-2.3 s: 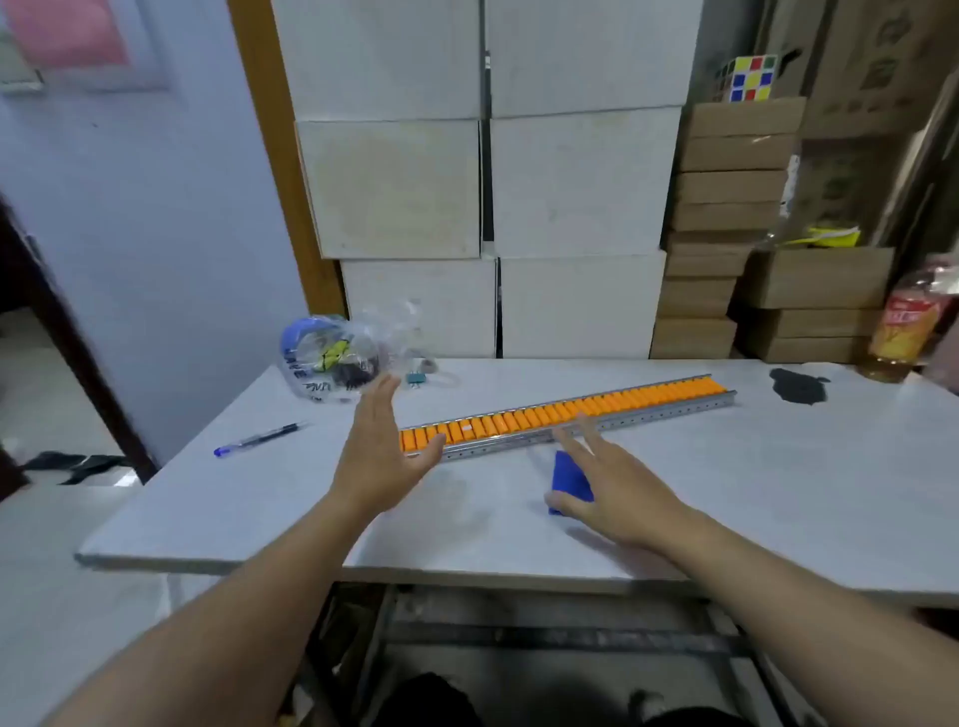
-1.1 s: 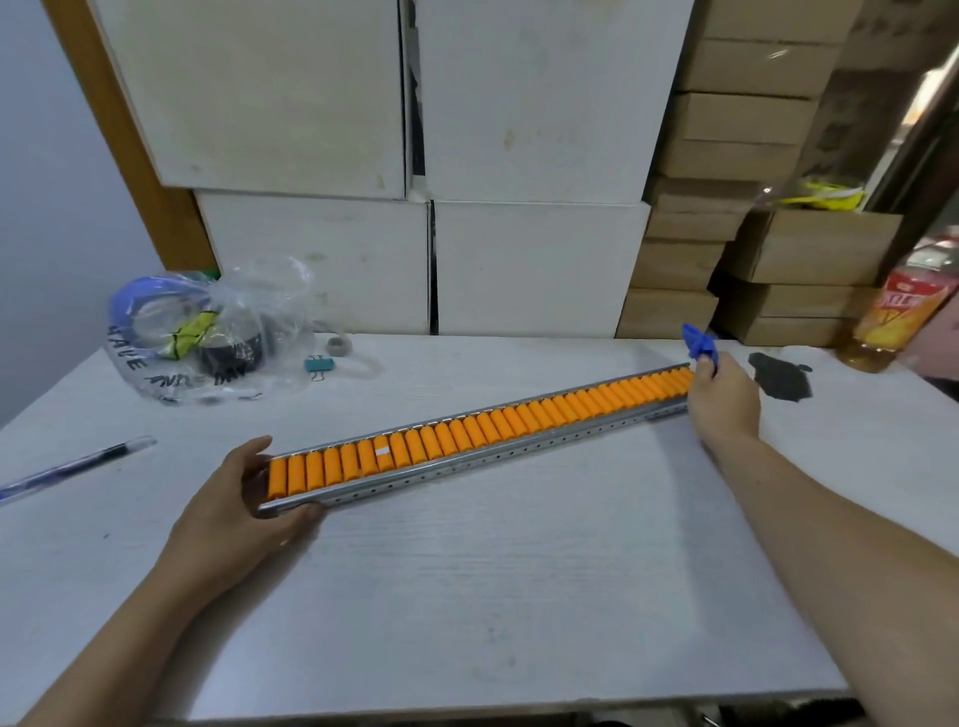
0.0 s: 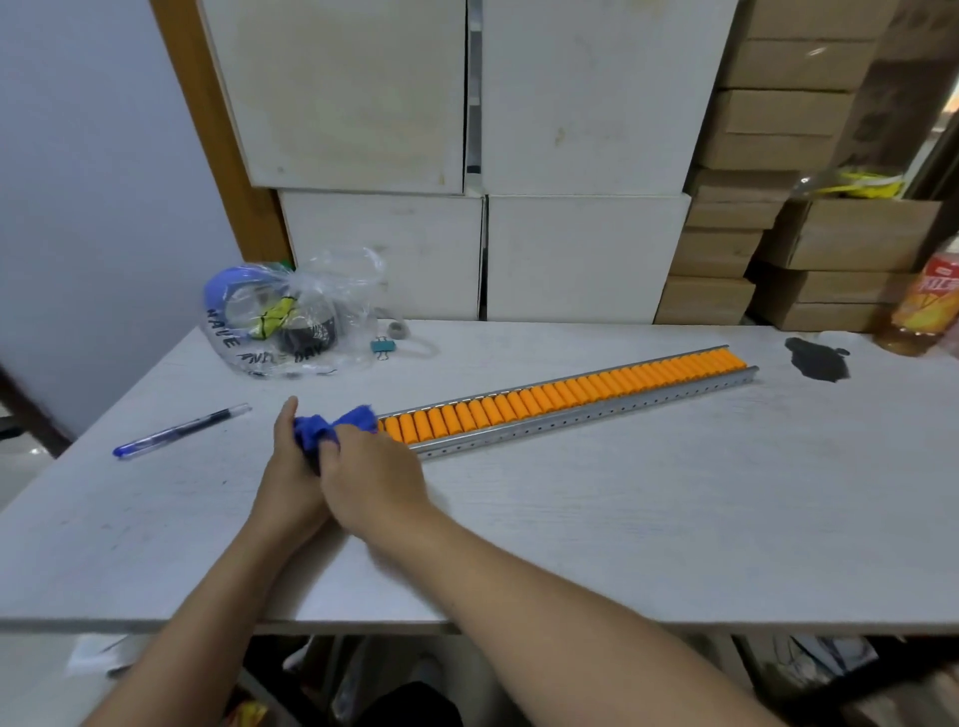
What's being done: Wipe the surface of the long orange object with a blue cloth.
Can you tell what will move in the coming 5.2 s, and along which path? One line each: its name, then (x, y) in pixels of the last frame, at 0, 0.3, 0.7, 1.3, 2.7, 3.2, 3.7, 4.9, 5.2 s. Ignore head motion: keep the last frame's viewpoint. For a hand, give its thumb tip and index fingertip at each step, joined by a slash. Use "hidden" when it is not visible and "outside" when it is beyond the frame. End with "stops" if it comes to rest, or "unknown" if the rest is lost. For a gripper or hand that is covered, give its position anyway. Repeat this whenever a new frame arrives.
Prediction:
blue cloth: (333, 429) (353, 429) (424, 424) (642, 330) (388, 415) (497, 468) (567, 534) stops
left hand: (360, 465)/(303, 399) (352, 473)/(288, 404) (262, 438)/(274, 414) (395, 462)/(350, 414) (381, 468)/(318, 404) (379, 468)/(350, 414) (389, 463)/(335, 401) (383, 465)/(356, 415) (381, 465)/(348, 414)
right hand: (331, 436)/(338, 458) (385, 406)/(375, 442) (455, 405)/(433, 404) (655, 342)/(634, 366) (389, 442)/(389, 443) (509, 489)/(488, 468) (432, 490)/(421, 464) (601, 415)/(569, 387) (678, 388)/(664, 367)

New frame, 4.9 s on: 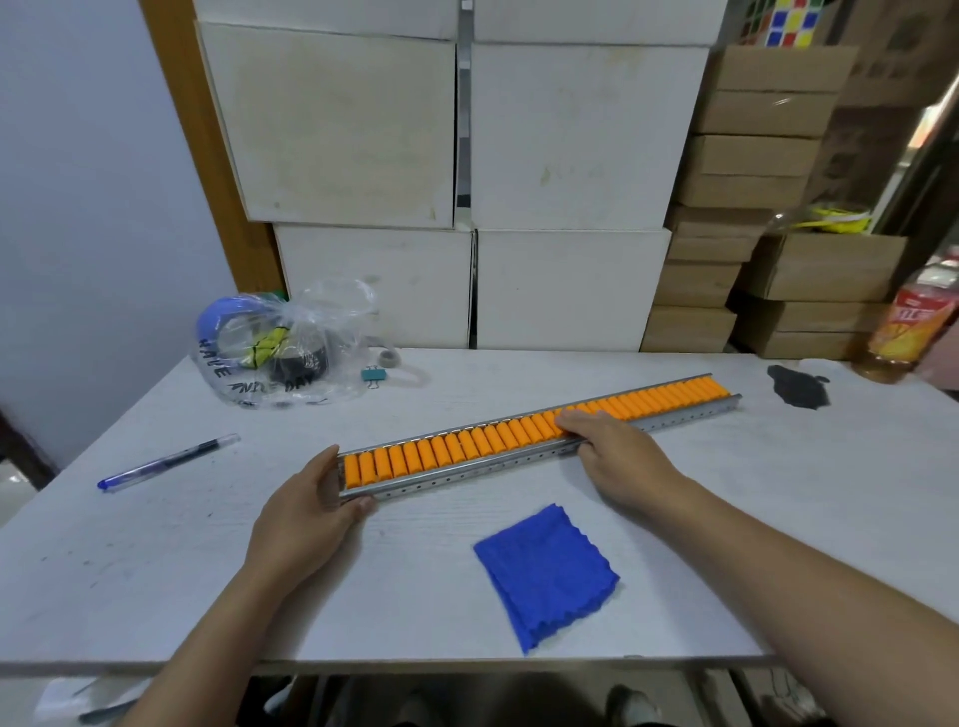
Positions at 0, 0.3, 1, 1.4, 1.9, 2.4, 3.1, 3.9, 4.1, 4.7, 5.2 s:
blue cloth: (545, 574) (545, 574) (545, 574) (521, 513) (322, 458) (453, 433) (697, 372) (346, 456) (341, 462) (477, 428) (633, 388)
left hand: (371, 496)/(344, 445) (369, 496)/(337, 445) (371, 498)/(339, 443) (370, 497)/(340, 444) (343, 507)/(346, 498) (368, 495)/(343, 443) (369, 497)/(339, 444) (355, 505)/(356, 490) (348, 499)/(348, 496) (370, 495)/(340, 444) (370, 497)/(343, 443)
right hand: (587, 443)/(556, 416) (662, 416)/(649, 395) (558, 513)/(534, 484) (531, 499)/(507, 503) (348, 485)/(328, 456) (461, 457)/(457, 428) (700, 381)/(703, 403) (360, 475)/(351, 444) (354, 492)/(346, 473) (483, 446)/(480, 433) (639, 399)/(641, 404)

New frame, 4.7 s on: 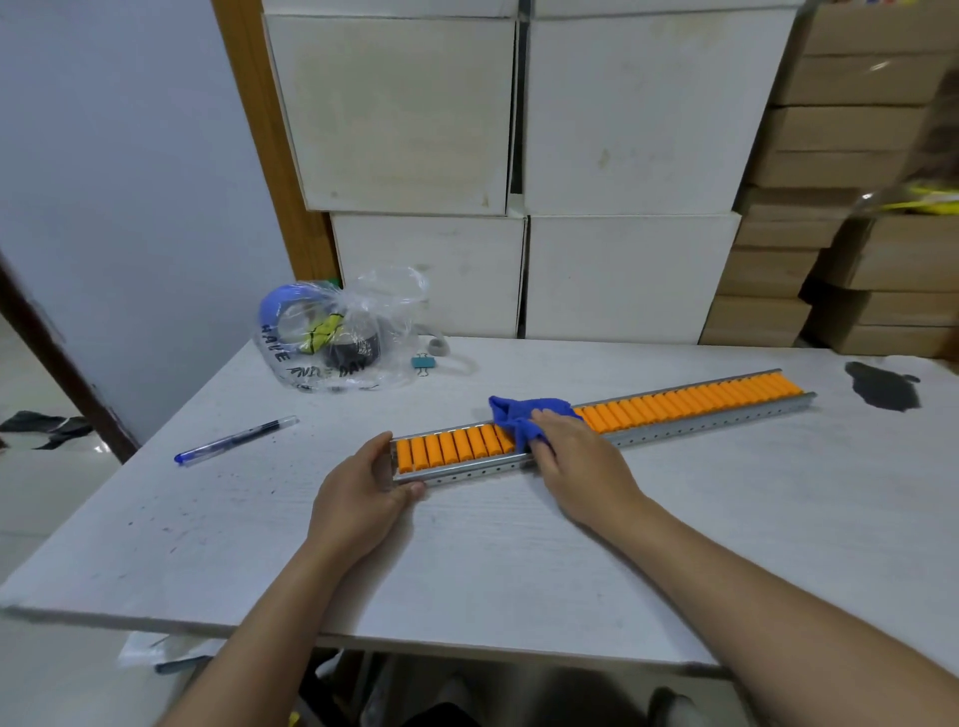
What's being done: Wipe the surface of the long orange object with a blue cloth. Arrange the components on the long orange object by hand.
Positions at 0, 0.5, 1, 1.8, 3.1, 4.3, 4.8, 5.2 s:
blue cloth: (529, 418) (694, 383) (782, 336) (596, 440) (640, 535) stops
right hand: (534, 437)/(530, 424) (701, 395)/(701, 399) (788, 353)/(778, 379) (625, 425)/(584, 413) (382, 500)/(397, 455) (660, 409)/(659, 426) (754, 377)/(778, 387) (508, 460)/(508, 417)

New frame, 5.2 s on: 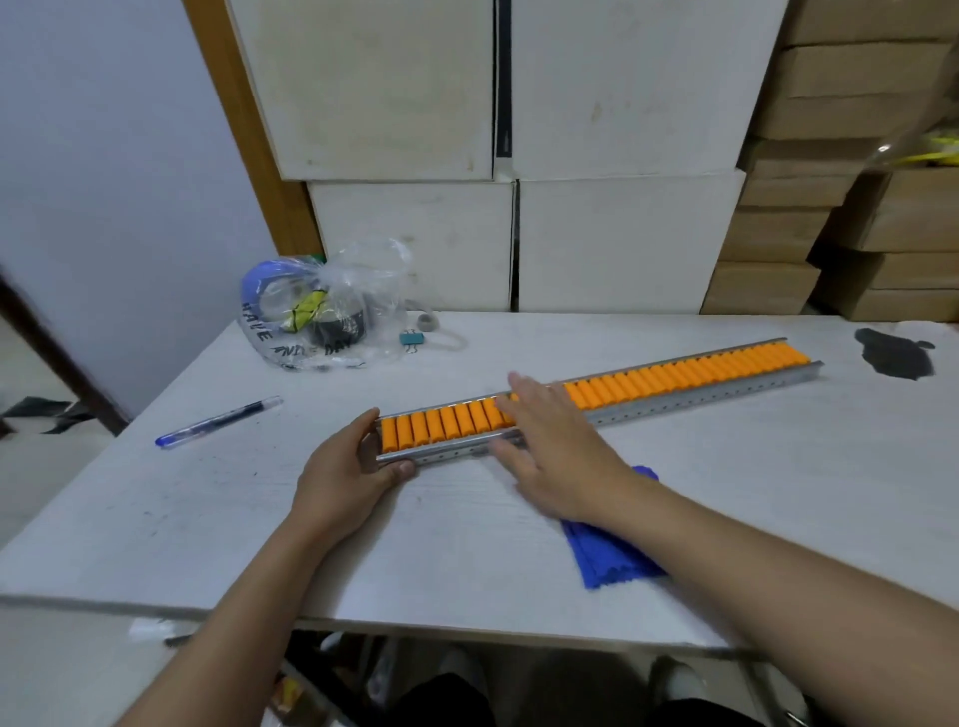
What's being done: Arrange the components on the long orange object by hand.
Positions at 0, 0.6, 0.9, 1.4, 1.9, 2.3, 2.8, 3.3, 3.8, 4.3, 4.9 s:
left hand: (413, 464)/(378, 407) (409, 476)/(384, 429) (407, 473)/(383, 419) (401, 474)/(383, 418) (409, 474)/(383, 414) (511, 447)/(484, 359) (517, 443)/(506, 392) (517, 446)/(506, 393) (515, 446)/(505, 393) (510, 451)/(504, 394) (636, 413)/(622, 378)
right hand: (492, 439)/(495, 394) (407, 474)/(422, 411) (474, 448)/(501, 392) (348, 489)/(370, 420) (470, 445)/(489, 392) (504, 424)/(496, 395) (586, 417)/(569, 380) (598, 397)/(602, 355) (550, 416)/(546, 380) (646, 393)/(647, 361) (637, 405)/(621, 374)

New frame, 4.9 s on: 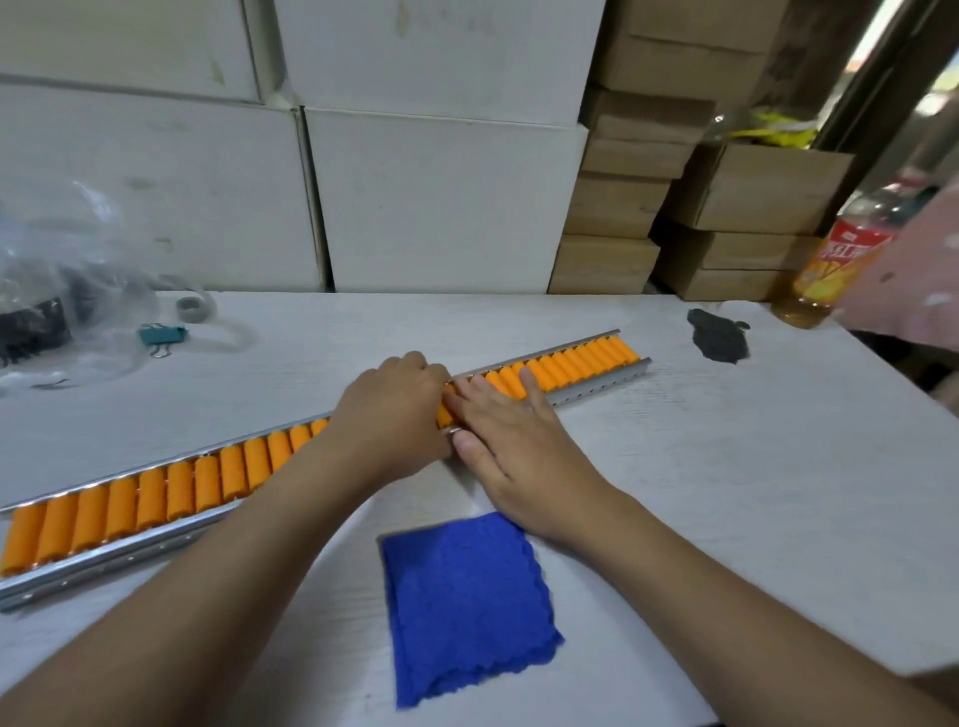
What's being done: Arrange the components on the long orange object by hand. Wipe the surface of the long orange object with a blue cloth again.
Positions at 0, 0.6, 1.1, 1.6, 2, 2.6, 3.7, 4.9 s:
blue cloth: (468, 606) (468, 606) (468, 606) (468, 606) (468, 606) (444, 530) (85, 505) (637, 325)
left hand: (461, 431)/(449, 382) (473, 437)/(454, 368) (472, 436)/(453, 364) (471, 437)/(452, 364) (422, 466)/(390, 354) (139, 570)/(42, 447) (120, 561)/outside (126, 562)/outside
right hand: (456, 428)/(442, 382) (624, 357)/(627, 335) (502, 416)/(492, 369) (628, 337)/(639, 345) (534, 414)/(530, 363) (447, 521)/(435, 570) (94, 555)/(128, 516) (642, 343)/(644, 379)

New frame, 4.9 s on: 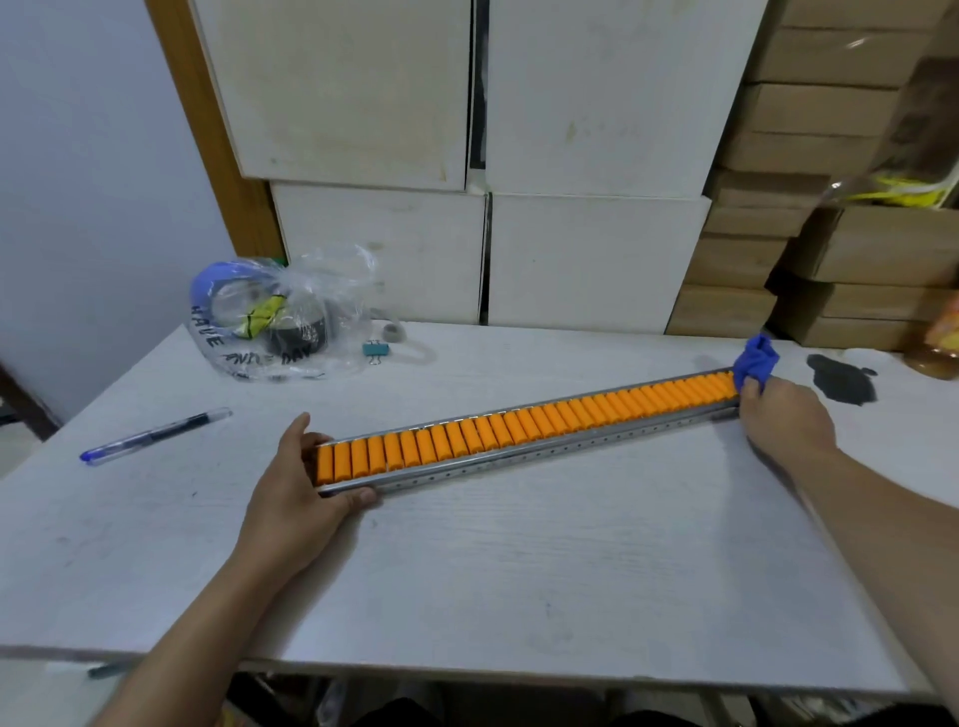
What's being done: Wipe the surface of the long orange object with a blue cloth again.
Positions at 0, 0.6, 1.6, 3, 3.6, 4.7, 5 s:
blue cloth: (755, 363) (307, 444) (597, 396) (599, 544) (655, 518) stops
left hand: (377, 492)/(311, 407) (358, 488)/(316, 412) (371, 492)/(303, 403) (370, 493)/(325, 411) (355, 494)/(308, 412) (365, 496)/(321, 414) (366, 496)/(318, 411)
right hand: (761, 377)/(764, 410) (350, 473)/(337, 422) (609, 409)/(607, 419) (590, 523)/(562, 465) (296, 507)/(320, 463) (731, 373)/(741, 384) (706, 360)/(735, 364)

